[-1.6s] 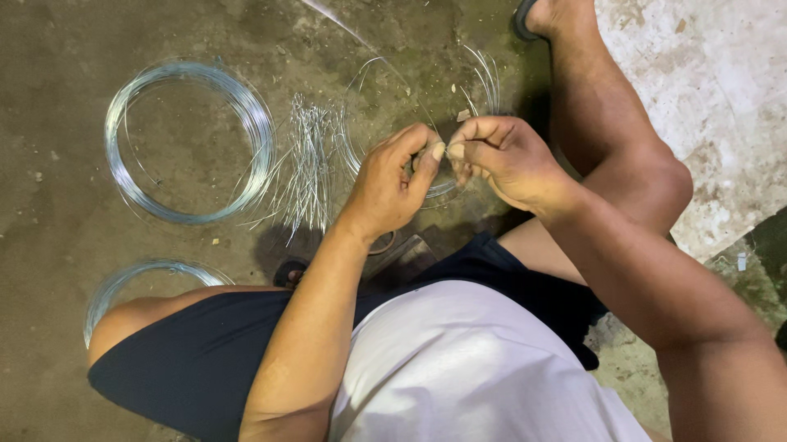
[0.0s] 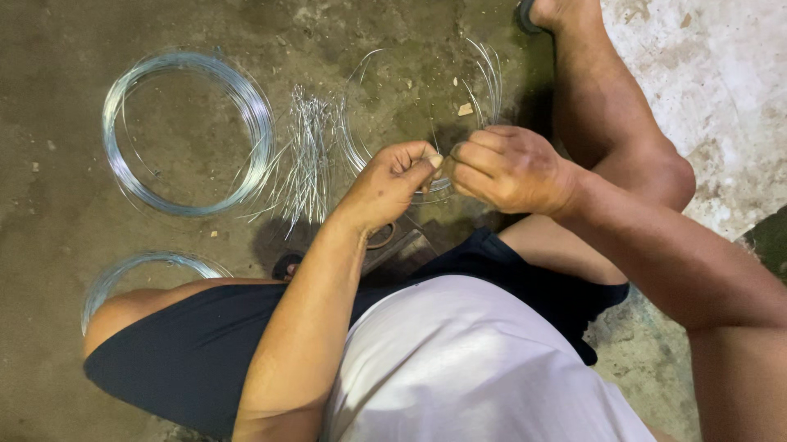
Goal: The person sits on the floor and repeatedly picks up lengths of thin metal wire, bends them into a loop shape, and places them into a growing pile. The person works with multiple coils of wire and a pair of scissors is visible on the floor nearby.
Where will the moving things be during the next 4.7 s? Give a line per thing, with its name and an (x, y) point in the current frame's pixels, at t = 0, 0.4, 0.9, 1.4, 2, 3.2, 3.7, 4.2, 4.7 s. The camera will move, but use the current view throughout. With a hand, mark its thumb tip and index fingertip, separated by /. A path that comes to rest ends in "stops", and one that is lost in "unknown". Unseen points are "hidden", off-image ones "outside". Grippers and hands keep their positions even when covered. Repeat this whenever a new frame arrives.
thin silver wire length: (444, 160) (453, 151) (493, 131) (303, 181) hidden hidden hidden hidden hidden
thin silver wire length: hidden hidden hidden hidden hidden (400, 209) (432, 227) (414, 208) (388, 235)
left hand: (444, 159)/(444, 175) (444, 156)/(440, 147) (433, 177)/(442, 167) (290, 163)/(298, 170) (308, 185)/(297, 176) (361, 193)/(341, 194) (326, 167)/(332, 162) (335, 127)/(341, 119) (380, 117)/(386, 109)
right hand: (455, 172)/(462, 166) (470, 154)/(472, 151) (619, 6)/(605, 33) (436, 160)/(429, 159) (435, 205)/(434, 202) (406, 217)/(404, 205) (447, 228)/(443, 223) (479, 134)/(480, 113) (404, 214)/(389, 212)

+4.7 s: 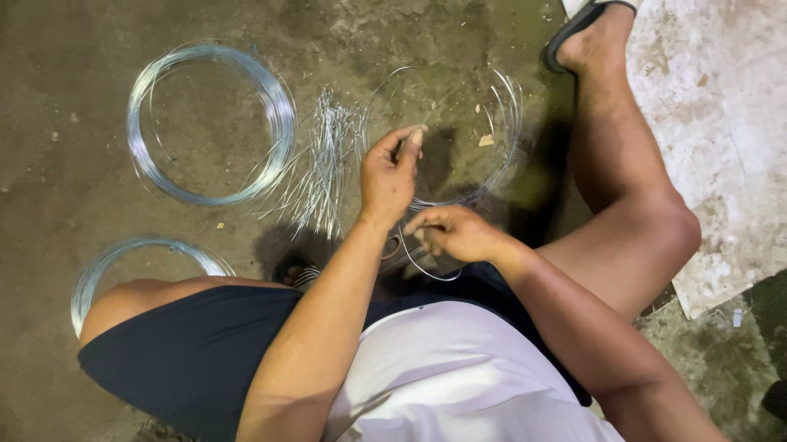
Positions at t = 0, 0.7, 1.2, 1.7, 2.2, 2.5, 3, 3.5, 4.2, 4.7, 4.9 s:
thin silver wire length: (408, 252) (448, 125) (447, 130) (412, 220) (418, 204) (423, 179) (430, 178) (437, 177) (459, 169) (462, 184) (462, 182)
left hand: (419, 137)/(424, 130) (432, 147)/(436, 141) (435, 150)/(439, 144) (397, 131)/(405, 125) (386, 124)/(397, 117) (355, 112)/(366, 106) (296, 117)/(312, 113) (297, 115)/(311, 114) (462, 173)/(457, 157) (459, 183)/(461, 180) (460, 178)/(462, 175)
right hand: (424, 232)/(409, 229) (468, 127)/(471, 109) (460, 130)/(464, 113) (415, 206)/(415, 189) (427, 209)/(424, 201) (460, 194)/(470, 191) (491, 197)/(496, 192) (499, 198)/(506, 193) (474, 175)/(470, 176) (467, 189)/(464, 192) (471, 185)/(465, 187)

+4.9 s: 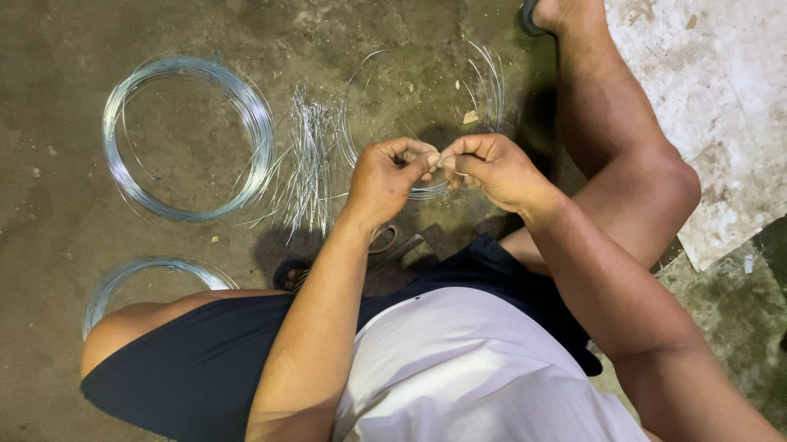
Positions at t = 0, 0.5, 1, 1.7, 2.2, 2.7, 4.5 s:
thin silver wire length: (438, 161) (436, 161) (432, 160) (443, 158) (436, 157) (442, 149) (314, 183)
left hand: (434, 157)/(436, 154) (431, 157)/(433, 157) (427, 161)/(423, 171) (438, 162)/(431, 163) (434, 153)/(432, 170) (441, 161)/(435, 159) (305, 169)/(304, 162)
right hand: (447, 163)/(442, 166) (446, 163)/(441, 167) (444, 170)/(445, 164) (454, 159)/(449, 165) (452, 167)/(459, 160) (454, 160)/(449, 165) (431, 160)/(435, 151)

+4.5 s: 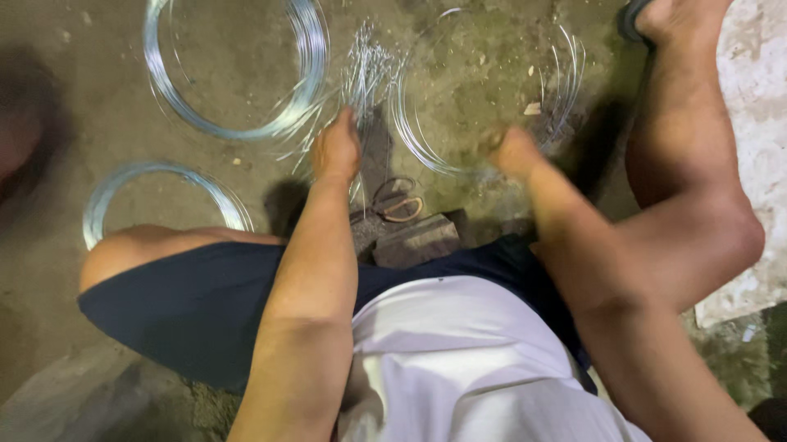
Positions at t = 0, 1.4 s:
left hand: (352, 124)/(352, 116) (438, 115)/(437, 117)
right hand: (482, 149)/(488, 140) (498, 160)/(489, 153)

